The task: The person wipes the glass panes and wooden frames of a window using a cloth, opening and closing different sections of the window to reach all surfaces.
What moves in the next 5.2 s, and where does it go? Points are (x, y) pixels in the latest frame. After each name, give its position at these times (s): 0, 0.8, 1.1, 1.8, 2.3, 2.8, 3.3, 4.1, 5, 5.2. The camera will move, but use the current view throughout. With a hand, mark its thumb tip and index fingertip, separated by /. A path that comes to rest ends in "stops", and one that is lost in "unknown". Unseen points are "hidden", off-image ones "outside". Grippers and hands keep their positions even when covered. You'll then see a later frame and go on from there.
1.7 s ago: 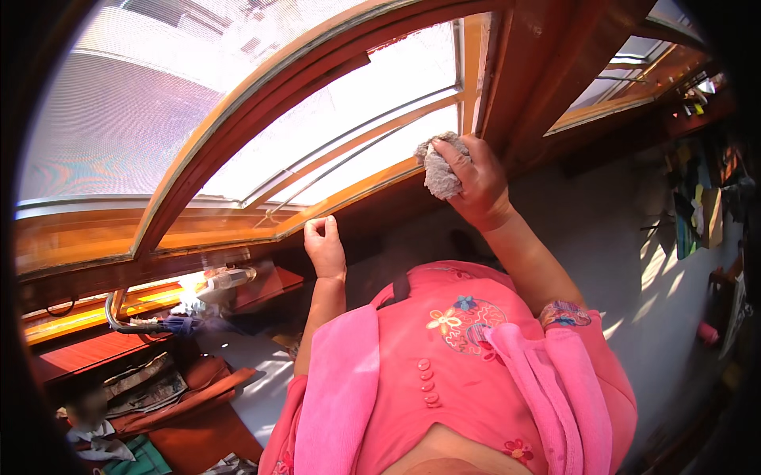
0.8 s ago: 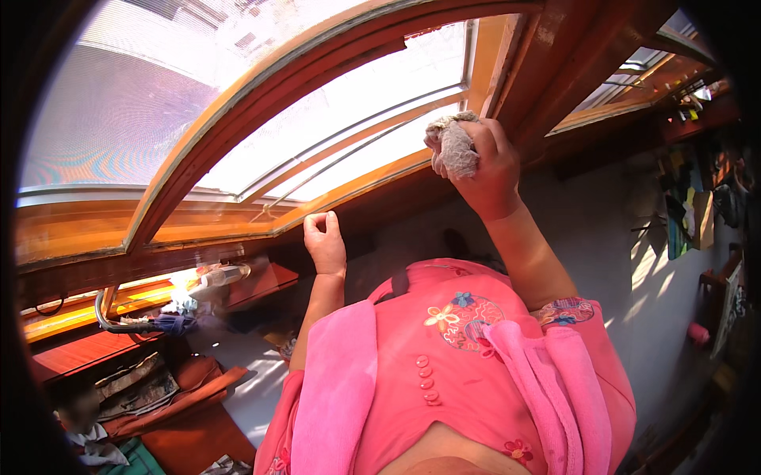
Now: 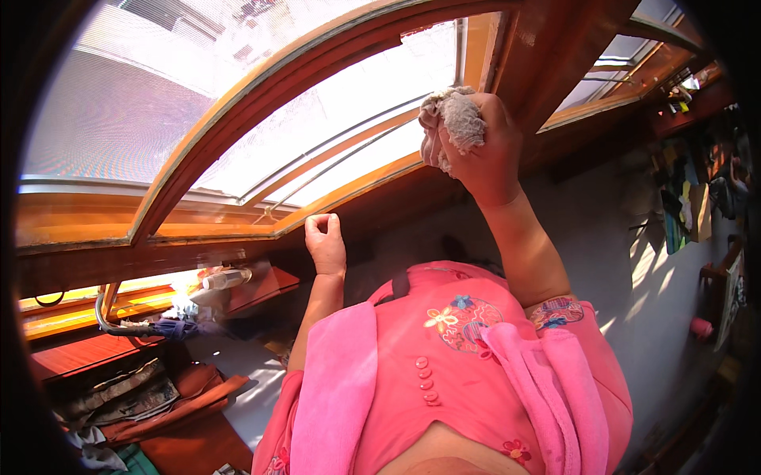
gray cleaning cloth: (453, 122) (449, 150) (446, 104) (446, 142) (454, 135) (443, 123) (426, 128) (419, 161) (423, 161) (426, 154)
right hand: (441, 121)/(458, 108) (446, 138)/(459, 129) (436, 102)/(457, 93) (442, 136)/(456, 125) (448, 123)/(462, 117) (435, 122)/(448, 111) (410, 132)/(432, 112) (415, 157)/(427, 142) (417, 158)/(430, 141) (425, 153)/(432, 140)

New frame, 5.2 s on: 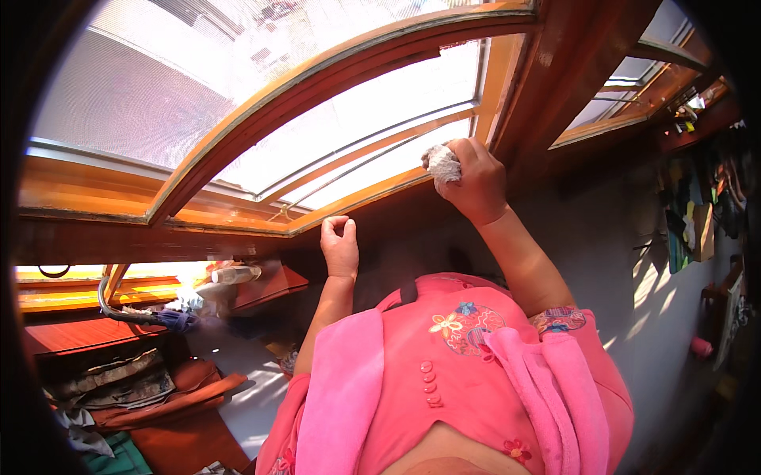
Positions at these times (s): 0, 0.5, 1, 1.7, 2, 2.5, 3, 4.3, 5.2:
gray cleaning cloth: (442, 164) (423, 183) (413, 179) (453, 159) (457, 146) (434, 146) (435, 152) (442, 170) (444, 181)
left hand: (350, 219)/(345, 219) (352, 217)/(348, 218) (350, 218)/(347, 217) (352, 224)/(348, 226) (331, 210)/(343, 213) stops
right hand: (441, 163)/(450, 150) (421, 174)/(429, 160) (410, 174)/(418, 157) (451, 157)/(459, 140) (450, 142)/(464, 125) (424, 152)/(440, 128) (427, 160)/(436, 135) (431, 169)/(449, 153) (440, 159)/(449, 154)

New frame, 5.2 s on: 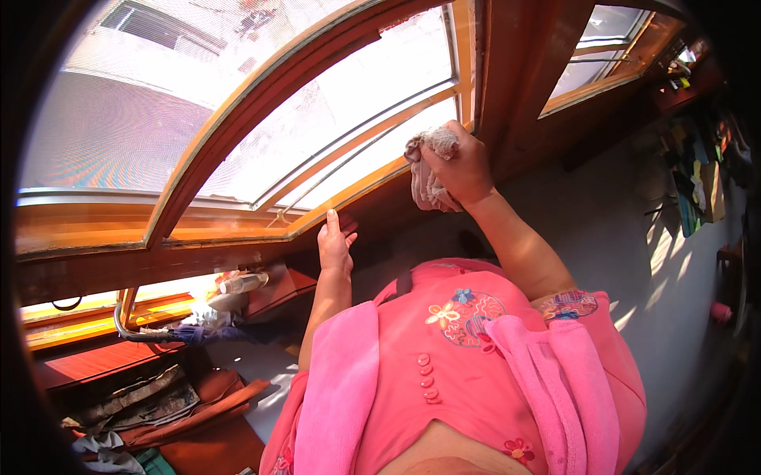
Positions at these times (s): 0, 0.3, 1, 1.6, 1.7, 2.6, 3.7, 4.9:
gray cleaning cloth: (430, 165) (422, 147) (432, 166) (425, 144) (424, 140) (433, 152) (419, 136) (323, 177)
left hand: (328, 209)/(342, 213) (329, 209)/(342, 213) (329, 207)/(342, 211) (328, 206)/(342, 211) (328, 206)/(342, 211) (330, 206)/(342, 211) (334, 206)/(347, 210) (341, 201)/(357, 209)
right hand: (423, 143)/(432, 137) (415, 131)/(423, 124) (424, 141)/(432, 137) (419, 128)/(428, 122) (415, 121)/(426, 116) (426, 130)/(437, 125) (409, 140)/(418, 122) (323, 178)/(324, 163)

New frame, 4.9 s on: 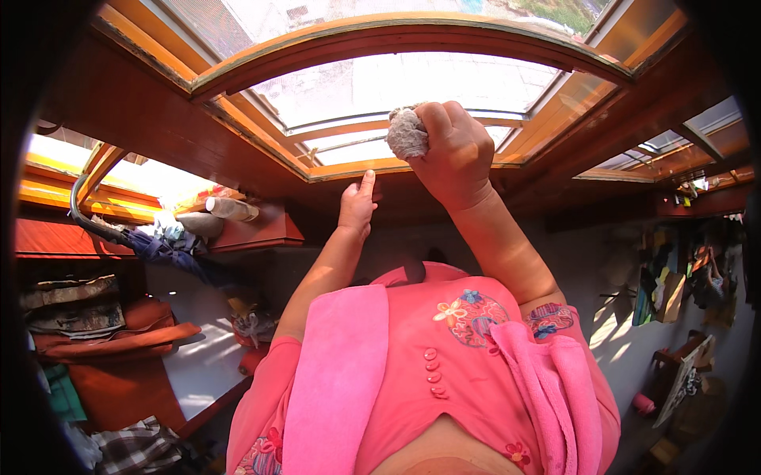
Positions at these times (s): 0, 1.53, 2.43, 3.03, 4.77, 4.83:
gray cleaning cloth: (407, 133) (346, 174) (373, 167) (381, 169) (320, 136) (324, 140)
left hand: (369, 168)/(375, 183) (370, 180)/(332, 151) (389, 164)/(364, 145) (384, 162)/(375, 147) (329, 143)/(292, 120) (337, 144)/(297, 124)
right hand: (402, 134)/(420, 121) (459, 186)/(445, 144) (570, 119)/(601, 98) (569, 117)/(600, 97) (563, 117)/(590, 98) (563, 117)/(590, 98)

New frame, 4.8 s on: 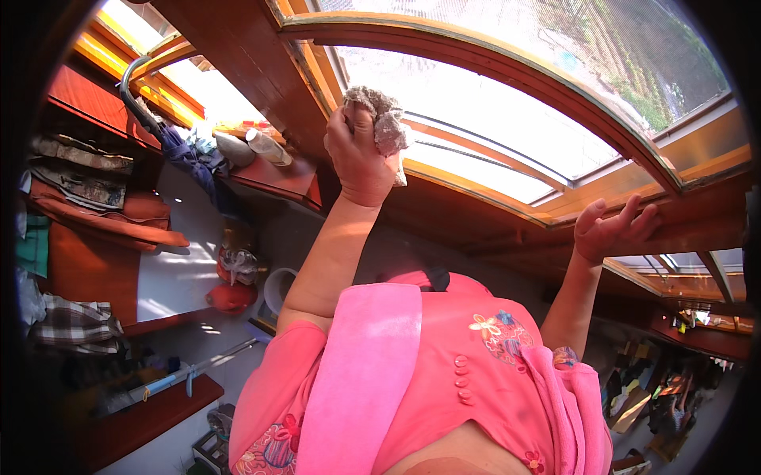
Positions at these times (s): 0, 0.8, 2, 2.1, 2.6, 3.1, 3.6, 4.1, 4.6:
gray cleaning cloth: (382, 123) (411, 168) (401, 136) (400, 144) (402, 145) (407, 146) (442, 172) (441, 177) (448, 175)
left hand: (391, 133)/(364, 98) (419, 177)/(406, 140) (414, 148)/(399, 119) (412, 155)/(401, 128) (411, 154)/(401, 129) (410, 159)/(406, 134) (442, 175)/(448, 157) (441, 175)/(447, 162) (444, 183)/(449, 155)

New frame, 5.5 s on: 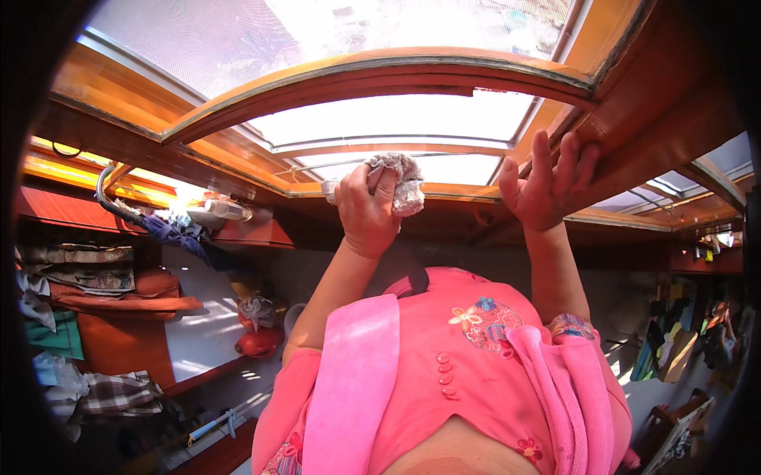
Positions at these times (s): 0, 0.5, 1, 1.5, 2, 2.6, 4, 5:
gray cleaning cloth: (398, 184) (439, 184) (466, 190) (462, 189) (469, 166) (539, 237) (589, 212) (616, 195)
wooden-framed glass window panel: (369, 76) (369, 76) (369, 76) (369, 76) (363, 65) (370, 66) (361, 62) (343, 68)
left hand: (414, 194)/(391, 163) (434, 189)/(442, 173) (466, 196)/(484, 178) (463, 193)/(478, 172) (462, 172)/(474, 144) (531, 262)/(544, 213) (542, 186)/(532, 184) (535, 182)/(522, 177)
right hand: (515, 159)/(535, 129) (585, 173)/(625, 152) (591, 159)/(603, 129) (585, 154)/(596, 123) (548, 195)/(550, 174) (531, 271)/(550, 221) (581, 210)/(597, 210) (628, 193)/(642, 191)

